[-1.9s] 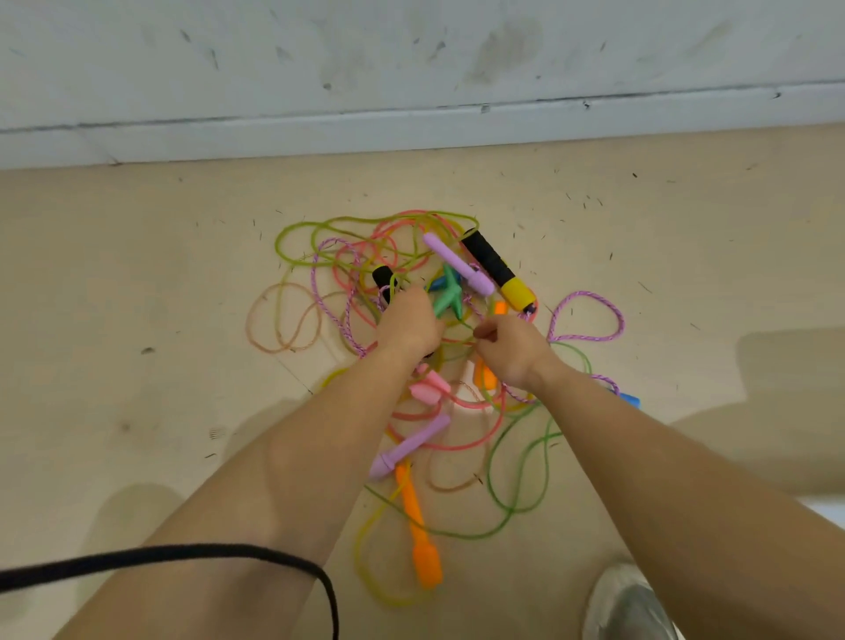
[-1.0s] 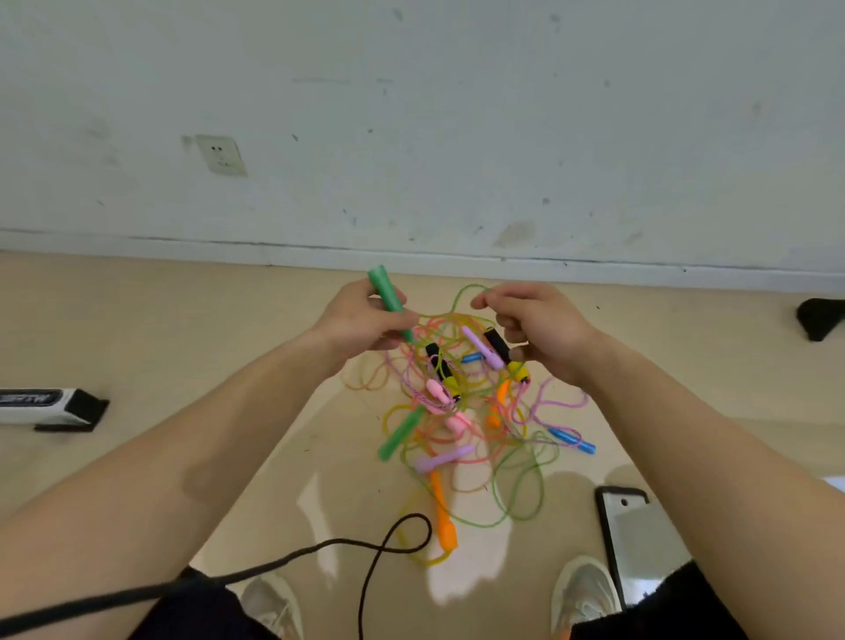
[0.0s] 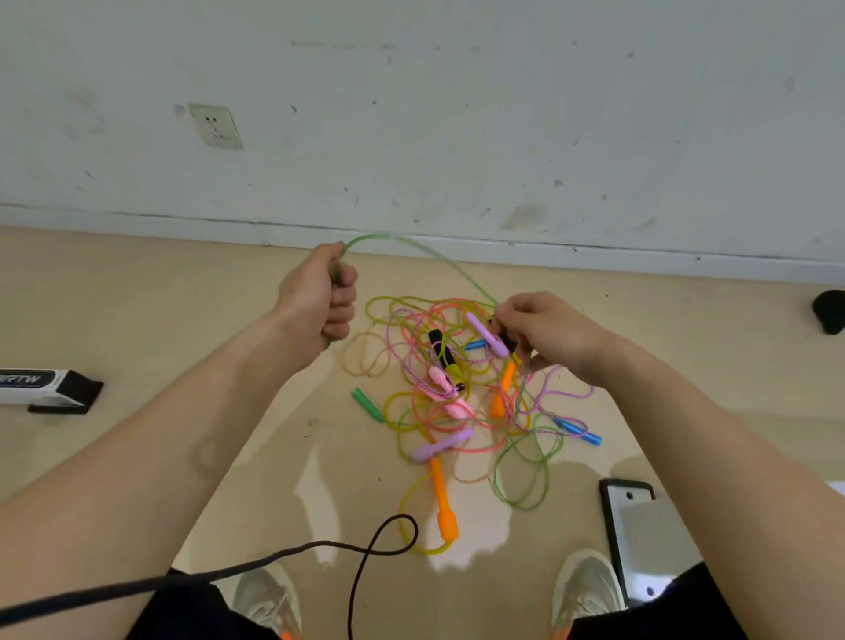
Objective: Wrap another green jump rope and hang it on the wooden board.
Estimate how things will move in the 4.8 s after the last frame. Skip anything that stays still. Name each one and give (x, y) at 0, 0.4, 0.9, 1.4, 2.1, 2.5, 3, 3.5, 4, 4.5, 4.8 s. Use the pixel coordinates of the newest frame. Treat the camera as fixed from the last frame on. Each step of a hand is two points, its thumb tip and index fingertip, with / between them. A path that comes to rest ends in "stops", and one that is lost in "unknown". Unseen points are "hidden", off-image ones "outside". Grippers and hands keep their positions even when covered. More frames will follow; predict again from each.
green jump rope: (396, 239) (467, 292) (356, 267) (471, 331) (428, 286) (355, 275) (440, 350) (408, 312) (397, 304) (469, 417) (464, 384)
left hand: (342, 244)/(344, 278) (480, 373)/(477, 408) (344, 223)/(371, 248) (457, 350)/(480, 391) (366, 217)/(380, 243) (377, 266)/(389, 299) (435, 295)/(441, 328) (394, 239)/(410, 257) (378, 244)/(403, 265) (466, 361)/(475, 382) (482, 351)/(492, 380)
right hand: (498, 314)/(499, 335) (492, 221)/(470, 229) (449, 402)/(459, 450) (520, 269)/(496, 281) (444, 414)/(435, 437) (497, 352)/(484, 365) (541, 262)/(515, 280) (411, 439)/(426, 418) (439, 393)/(438, 424) (530, 251)/(510, 266) (583, 265)/(556, 275)

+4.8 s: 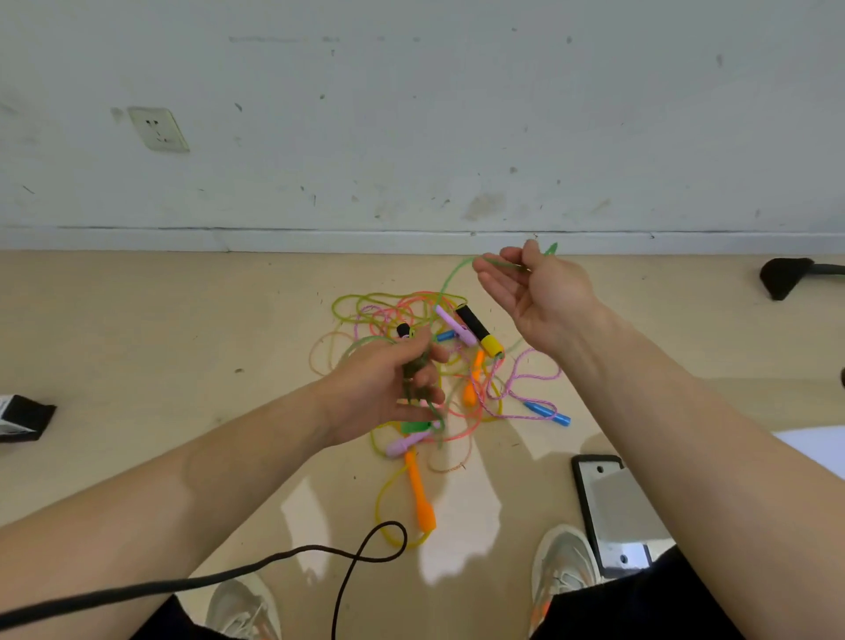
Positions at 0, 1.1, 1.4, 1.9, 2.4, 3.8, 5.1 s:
green jump rope: (417, 369) (392, 386) (452, 417) (444, 376) (449, 361) (388, 377) (406, 375)
left hand: (432, 334)/(444, 363) (350, 266)/(370, 270) (377, 282)/(375, 324) (444, 308)/(447, 356) (443, 359)/(433, 378) (418, 362)/(436, 362) (419, 333)/(437, 343)
right hand: (527, 242)/(502, 255) (373, 356)/(382, 385) (399, 330)/(410, 367) (443, 283)/(431, 323) (437, 293)/(429, 335) (433, 313)/(455, 346) (437, 312)/(447, 334)

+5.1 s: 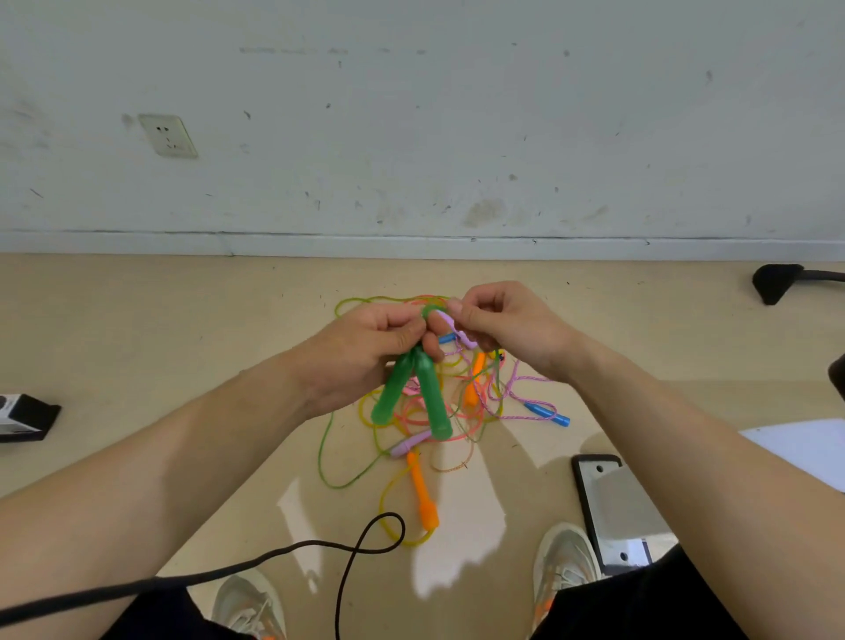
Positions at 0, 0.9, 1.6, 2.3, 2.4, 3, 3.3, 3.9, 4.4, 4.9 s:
green jump rope: (415, 367) (394, 349) (401, 324) (386, 353) (390, 351) (410, 336) (407, 335) (399, 319) (409, 337) (398, 373)
left hand: (427, 327)/(444, 335) (397, 305)/(397, 292) (378, 300)/(382, 289) (385, 324)/(396, 304) (388, 327)/(395, 298) (391, 320)/(380, 299) (385, 311)/(374, 298) (384, 304)/(365, 293) (399, 314)/(409, 305) (395, 367)/(416, 342)
right hand: (443, 307)/(453, 328) (392, 347)/(386, 354) (379, 383)/(366, 374) (420, 326)/(416, 348) (422, 323)/(417, 345) (388, 386)/(391, 342) (369, 415)/(386, 330) (386, 373)/(380, 352) (421, 350)/(439, 375) (429, 354)/(433, 366)

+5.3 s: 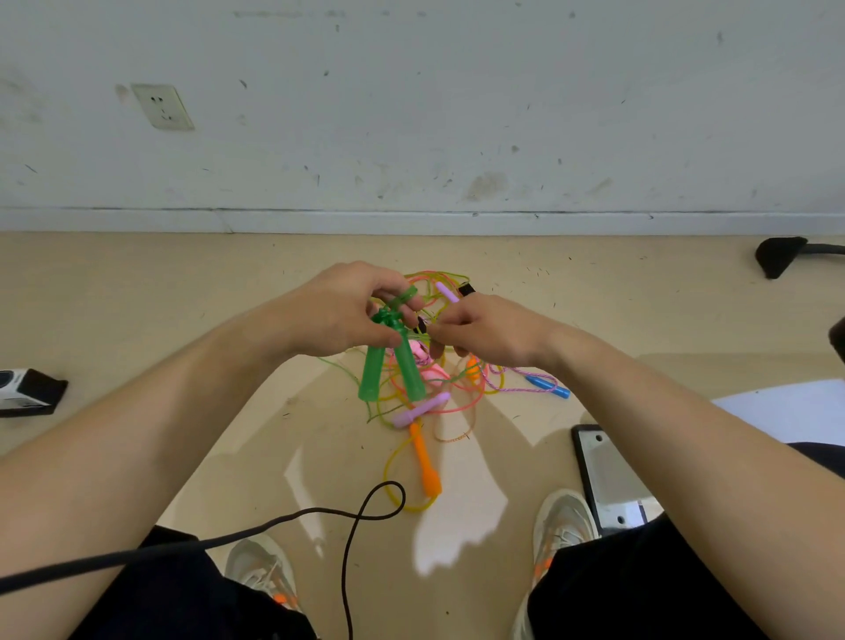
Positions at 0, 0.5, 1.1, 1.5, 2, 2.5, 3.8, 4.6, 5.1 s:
green jump rope: (392, 340) (383, 312) (403, 299) (412, 296) (406, 270) (420, 307) (391, 276) (411, 269) (414, 288)
left hand: (399, 342)/(422, 310) (383, 303)/(394, 276) (387, 287)/(378, 277) (401, 280)/(383, 273) (392, 254)/(376, 244) (410, 297)/(419, 265) (374, 263)/(358, 251) (407, 268)/(392, 246) (405, 285)/(403, 257)
right hand: (429, 323)/(437, 357) (430, 312)/(428, 332) (406, 353)/(399, 290) (398, 375)/(409, 297) (407, 324)/(388, 348) (445, 315)/(457, 328) (422, 365)/(408, 317) (407, 330)/(380, 332) (426, 319)/(429, 322)

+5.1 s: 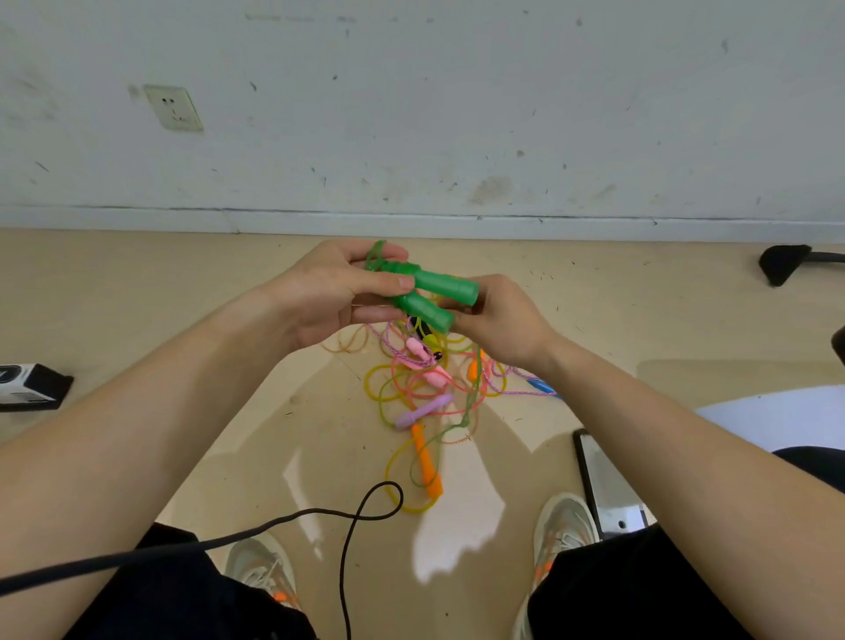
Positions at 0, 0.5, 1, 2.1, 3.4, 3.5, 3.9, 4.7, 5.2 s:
green jump rope: (420, 288) (407, 335) (391, 297) (409, 271) (406, 296) (411, 300) (411, 295) (406, 346) (394, 296)
left hand: (411, 284)/(409, 257) (400, 346)/(423, 307) (401, 299)/(383, 257) (403, 258)/(383, 245) (409, 289)/(381, 259) (408, 290)/(377, 268) (411, 283)/(377, 278) (408, 358)/(421, 312) (400, 301)/(371, 264)
right hand: (432, 318)/(434, 322) (439, 325)/(448, 346) (420, 320)/(409, 322) (410, 306)/(380, 327) (427, 324)/(409, 343) (425, 327)/(405, 349) (412, 335)/(400, 362) (433, 341)/(457, 360) (419, 330)/(400, 335)

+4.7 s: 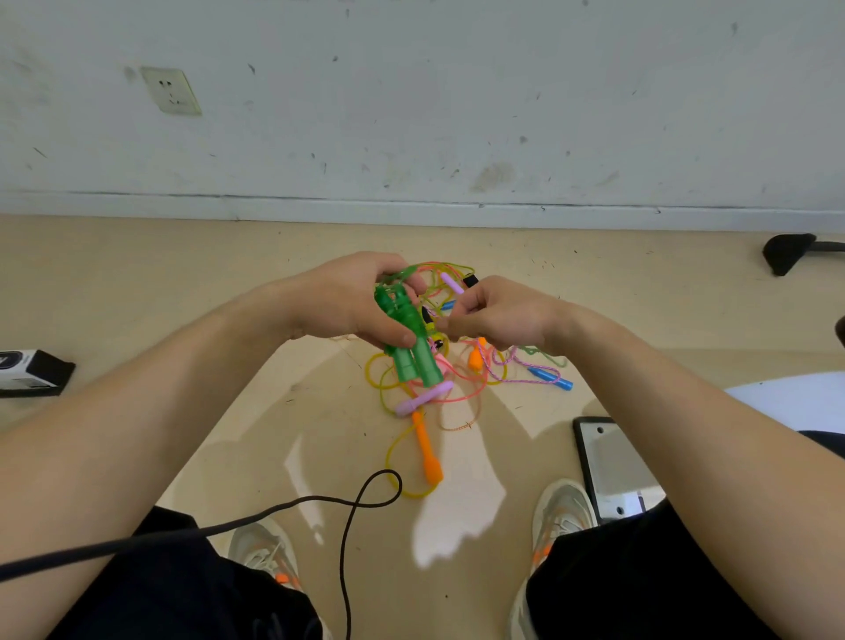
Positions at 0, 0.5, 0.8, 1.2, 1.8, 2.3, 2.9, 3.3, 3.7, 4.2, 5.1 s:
green jump rope: (407, 330) (395, 279) (389, 274) (398, 278) (397, 272) (410, 310) (400, 278) (400, 282) (398, 271) (394, 259) (410, 283)
left hand: (409, 341)/(422, 296) (401, 285)/(372, 248) (387, 275)/(360, 250) (391, 269)/(372, 270) (395, 259)/(382, 264) (411, 307)/(409, 280) (399, 260)/(363, 255) (420, 274)/(377, 270) (404, 264)/(373, 261) (392, 245)/(361, 239) (409, 281)/(408, 254)
right hand: (435, 325)/(458, 344) (421, 314)/(401, 319) (426, 310)/(396, 307) (414, 317)/(418, 336) (397, 324)/(392, 309) (439, 307)/(453, 325) (425, 301)/(411, 328) (414, 306)/(409, 325) (418, 302)/(407, 328) (434, 266)/(430, 309) (435, 279)/(450, 315)

